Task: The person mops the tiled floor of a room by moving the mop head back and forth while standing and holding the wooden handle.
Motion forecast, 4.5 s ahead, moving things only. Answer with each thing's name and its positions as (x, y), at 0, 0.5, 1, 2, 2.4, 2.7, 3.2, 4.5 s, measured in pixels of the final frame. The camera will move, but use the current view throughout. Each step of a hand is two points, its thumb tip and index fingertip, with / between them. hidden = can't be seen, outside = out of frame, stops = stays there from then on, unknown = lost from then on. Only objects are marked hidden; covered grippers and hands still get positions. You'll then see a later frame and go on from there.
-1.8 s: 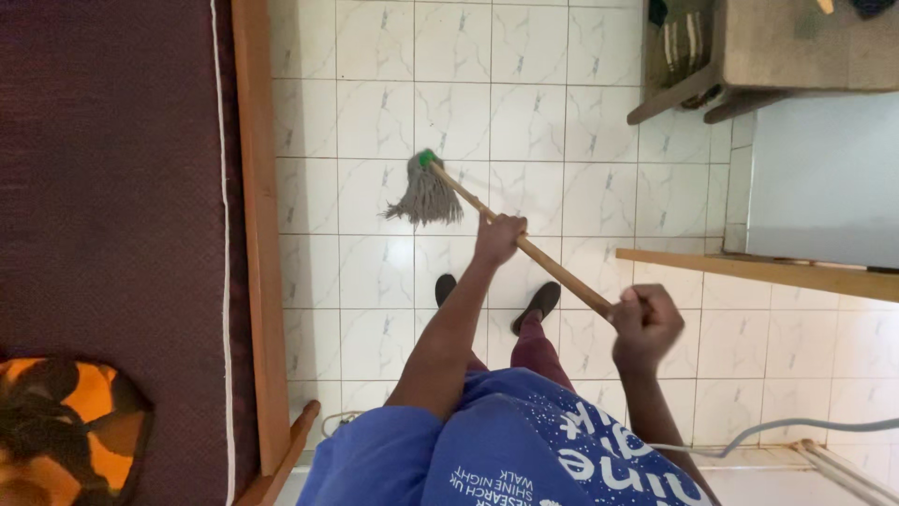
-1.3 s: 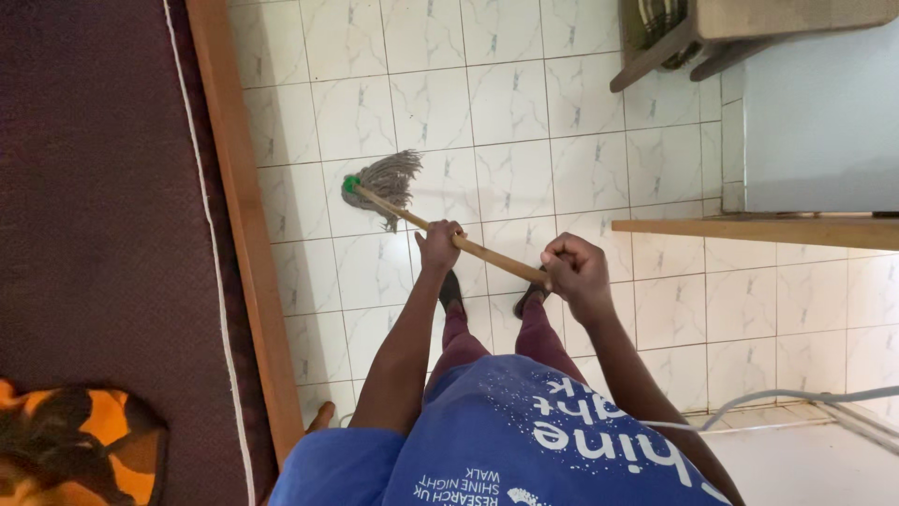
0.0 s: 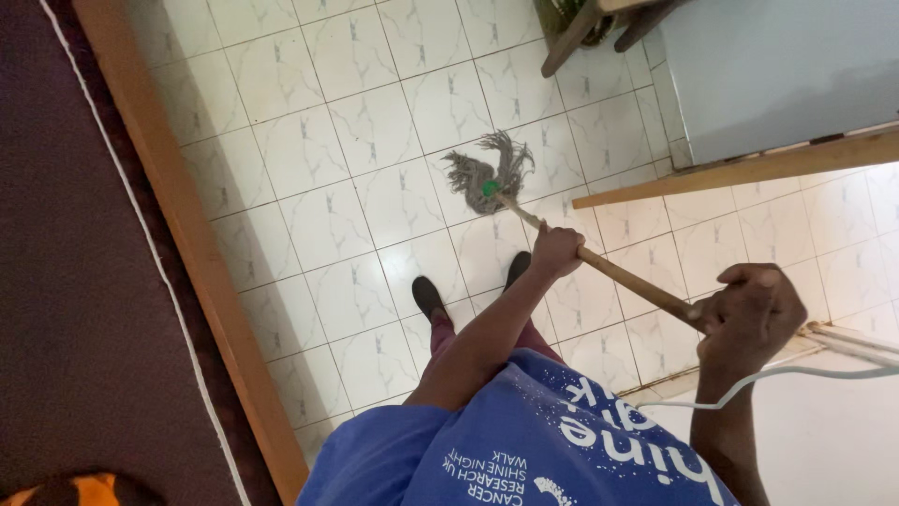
string mop with wooden handle: (534, 222) (453, 263) (408, 296) (429, 235) (335, 253) (305, 295) (317, 369) (391, 298)
left hand: (581, 252)/(578, 248) (514, 265)/(507, 265) (469, 294)/(463, 293) (474, 245)/(471, 243) (389, 245)/(386, 243) (364, 272)/(360, 270) (376, 329)/(369, 332) (471, 274)/(468, 272)
right hand: (765, 272)/(719, 292) (694, 210)/(655, 236) (605, 290)/(579, 308) (558, 306)/(553, 313) (439, 254)/(447, 264) (392, 259)/(404, 270) (368, 286)/(381, 296) (496, 254)/(507, 274)

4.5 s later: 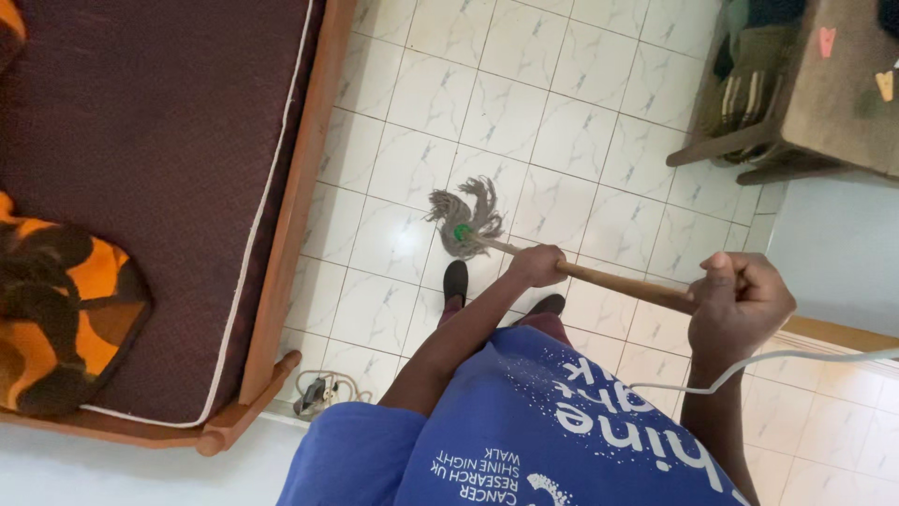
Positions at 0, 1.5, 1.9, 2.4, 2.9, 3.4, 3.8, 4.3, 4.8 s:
string mop with wooden handle: (510, 250) (548, 249) (657, 257) (590, 289) (504, 346) (452, 421) (430, 479) outside outside
left hand: (564, 276)/(559, 274) (569, 266)/(561, 258) (672, 278)/(659, 275) (632, 283)/(623, 283) (537, 322)/(531, 322) (489, 364)/(484, 365) (451, 397)/(447, 398) (457, 443)/(454, 447) (491, 448)/(493, 448)
right hand: (716, 252)/(703, 276) (693, 320)/(693, 326) (826, 318)/(824, 332) (837, 271)/(829, 286) (659, 371)/(659, 383) (561, 414)/(568, 421) (474, 484)/(487, 483) outside outside

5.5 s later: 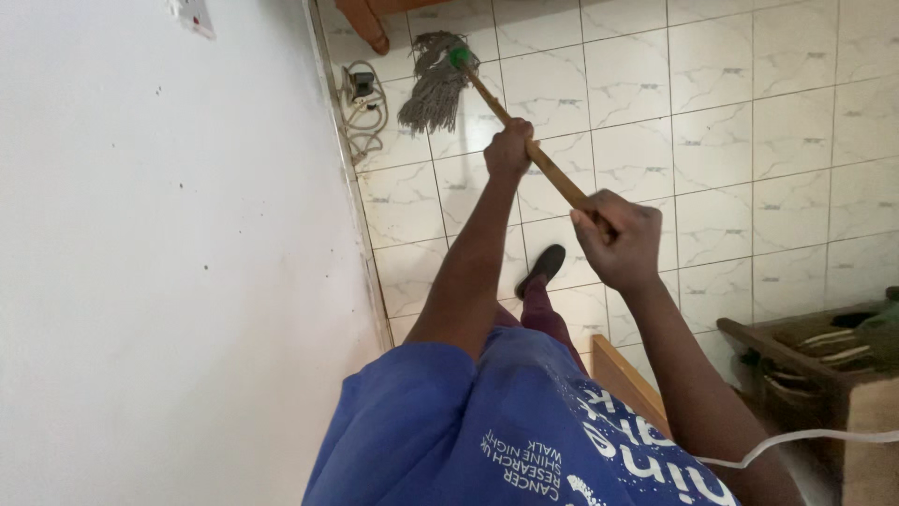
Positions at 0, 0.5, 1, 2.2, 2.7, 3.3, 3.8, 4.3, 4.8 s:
string mop with wooden handle: (503, 117) (595, 144) (551, 194) (583, 213) (645, 234) (543, 231) (507, 281) (692, 297) (651, 334)
left hand: (535, 139)/(528, 144) (611, 190)/(602, 181) (595, 224)/(582, 220) (610, 262)/(597, 257) (645, 286)/(638, 278) (588, 247)/(578, 246) (540, 282)/(536, 282) (699, 317)/(691, 313) (685, 338)/(678, 332)
right hand: (569, 208)/(577, 216) (635, 239)/(637, 249) (732, 227)/(721, 245) (735, 350)/(726, 351) (775, 349)/(757, 354) (807, 214)/(792, 229) (712, 307)/(700, 317) (852, 453)/(843, 451) outside/(888, 471)

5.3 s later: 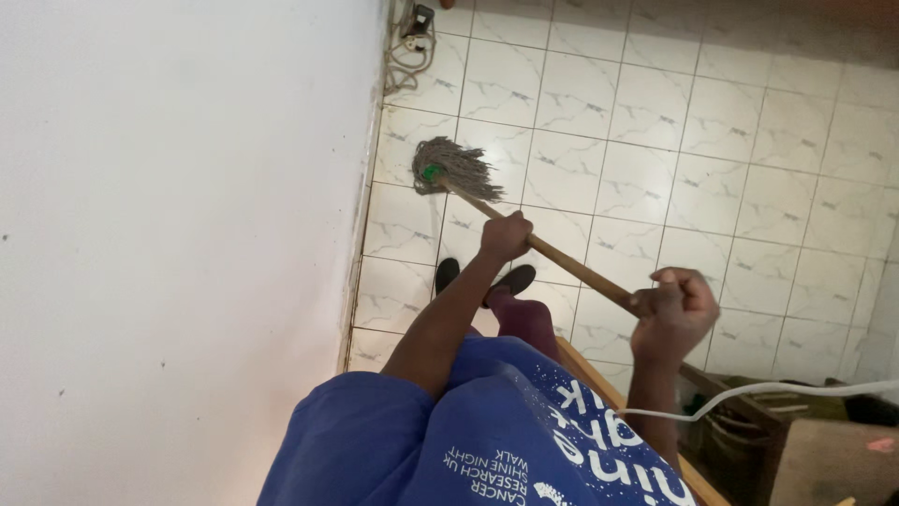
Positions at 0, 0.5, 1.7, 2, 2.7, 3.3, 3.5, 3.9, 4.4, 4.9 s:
string mop with wooden handle: (493, 214) (402, 227) (462, 238) (510, 239) (450, 299) (584, 325) (627, 344) (647, 392) (584, 397) (468, 396)
left hand: (530, 240)/(524, 238) (459, 216)/(452, 221) (520, 247)/(509, 246) (559, 257)/(553, 251) (495, 309)/(484, 308) (595, 352)/(592, 344) (621, 368)/(621, 364) (640, 409)/(637, 402) (594, 405)/(589, 398) (496, 405)/(489, 397)
right hand: (666, 275)/(656, 279) (496, 195)/(502, 214) (543, 295)/(545, 302) (613, 284)/(603, 300) (618, 333)/(608, 341) (730, 489)/(719, 486) outside outside outside (632, 471)/(621, 473)

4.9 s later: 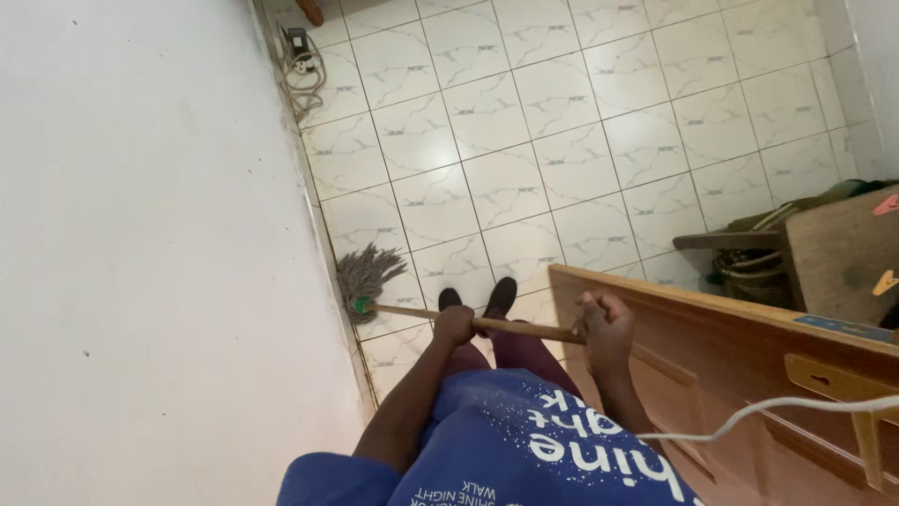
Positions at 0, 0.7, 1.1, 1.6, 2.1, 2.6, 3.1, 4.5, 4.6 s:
string mop with wooden handle: (433, 315) (499, 240) (447, 253) (470, 282) (565, 235) (540, 275) (448, 277) (440, 392) (461, 380)
left hand: (479, 325)/(471, 322) (524, 266)/(525, 264) (475, 273)/(473, 271) (506, 300)/(501, 296) (583, 275)/(581, 265) (583, 307)/(579, 303) (504, 296)/(501, 292) (495, 364)/(491, 364) (505, 357)/(503, 357)
right hand: (586, 296)/(578, 304) (605, 351)/(593, 354) (567, 325)/(553, 334) (626, 309)/(613, 312) (651, 335)/(647, 333) (695, 316)/(680, 326) (612, 297)/(600, 308) (565, 357)/(559, 363) (591, 377)/(585, 381)

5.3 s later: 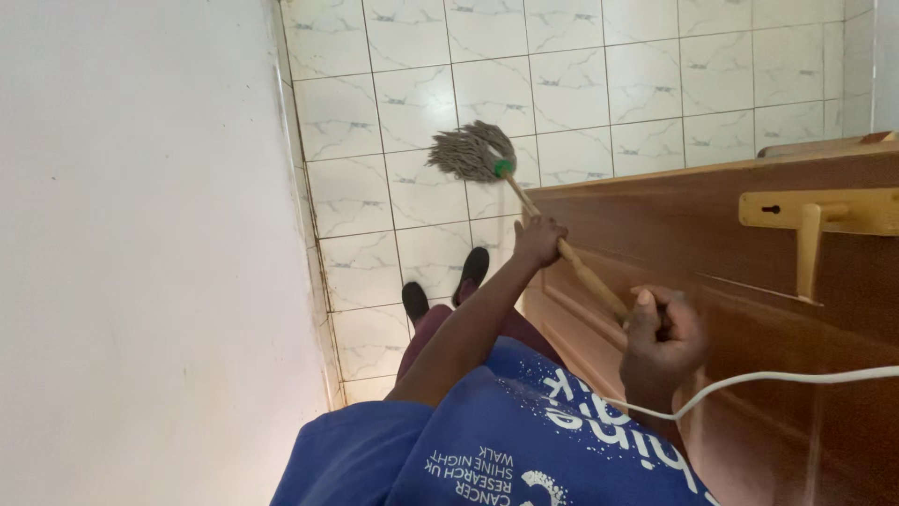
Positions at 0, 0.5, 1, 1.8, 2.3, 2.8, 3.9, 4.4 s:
string mop with wooden handle: (532, 211) (460, 269) (414, 301) (498, 286) (458, 289) (337, 287) (328, 385) (375, 308)
left hand: (565, 248)/(561, 239) (515, 286)/(508, 283) (471, 306)/(466, 306) (541, 313)/(543, 297) (517, 306)/(516, 299) (403, 279)/(399, 280) (410, 339)/(394, 339) (442, 288)/(434, 292)
right hand: (643, 299)/(634, 303) (563, 339)/(557, 347) (585, 347)/(577, 355) (615, 406)/(614, 404) (644, 381)/(635, 386) (435, 339)/(432, 339) (373, 333)/(377, 338) (434, 368)/(438, 370)

